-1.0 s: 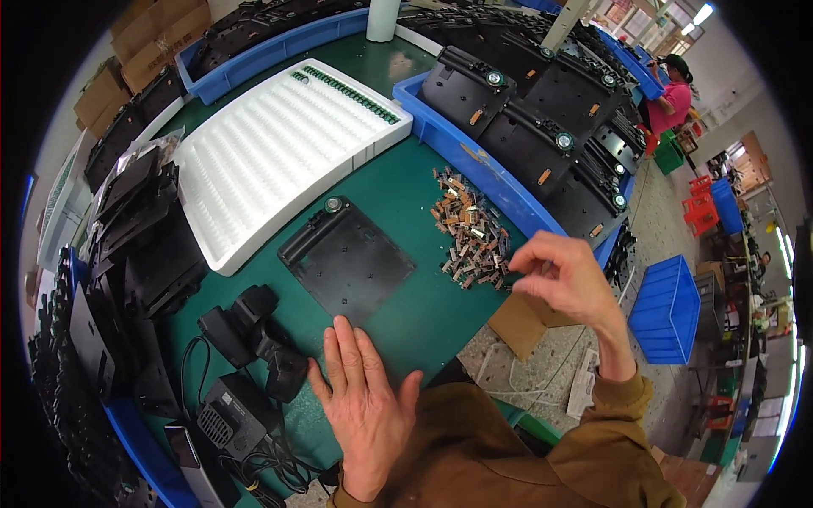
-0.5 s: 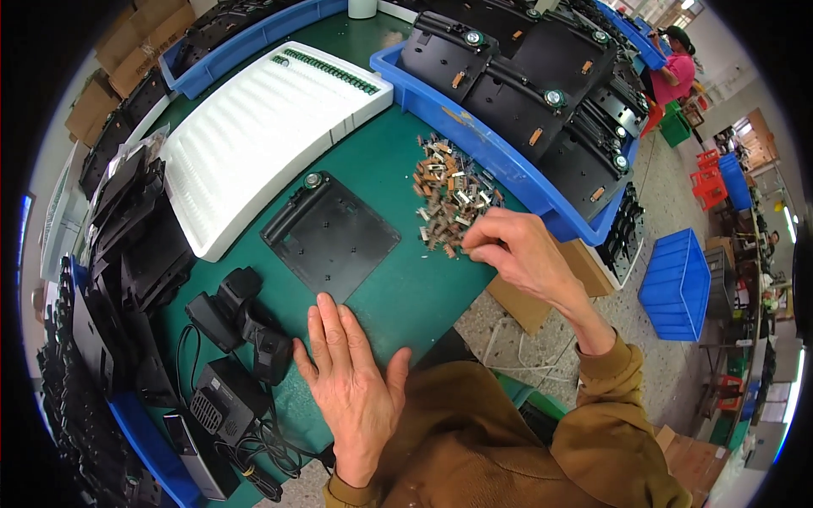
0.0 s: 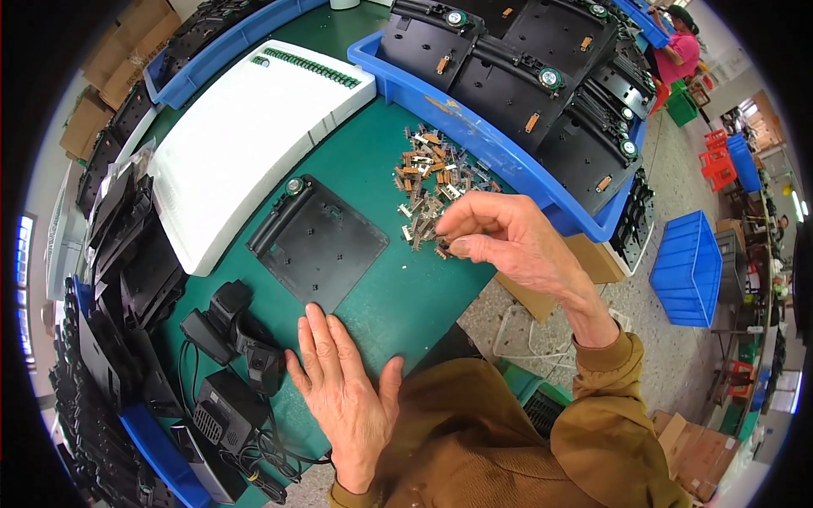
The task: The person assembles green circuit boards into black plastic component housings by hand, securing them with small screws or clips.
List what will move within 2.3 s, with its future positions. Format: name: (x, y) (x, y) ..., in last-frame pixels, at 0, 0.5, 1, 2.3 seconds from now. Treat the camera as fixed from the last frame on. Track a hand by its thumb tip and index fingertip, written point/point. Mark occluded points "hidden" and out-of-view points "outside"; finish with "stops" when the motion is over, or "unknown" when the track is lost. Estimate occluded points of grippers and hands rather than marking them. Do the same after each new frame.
small brown and metal slide switch: (443, 241) (392, 250) (366, 248) (356, 211)
right hand: (457, 247)/(444, 241) (405, 257)/(381, 242) (379, 246)/(359, 239) (367, 209)/(345, 202)

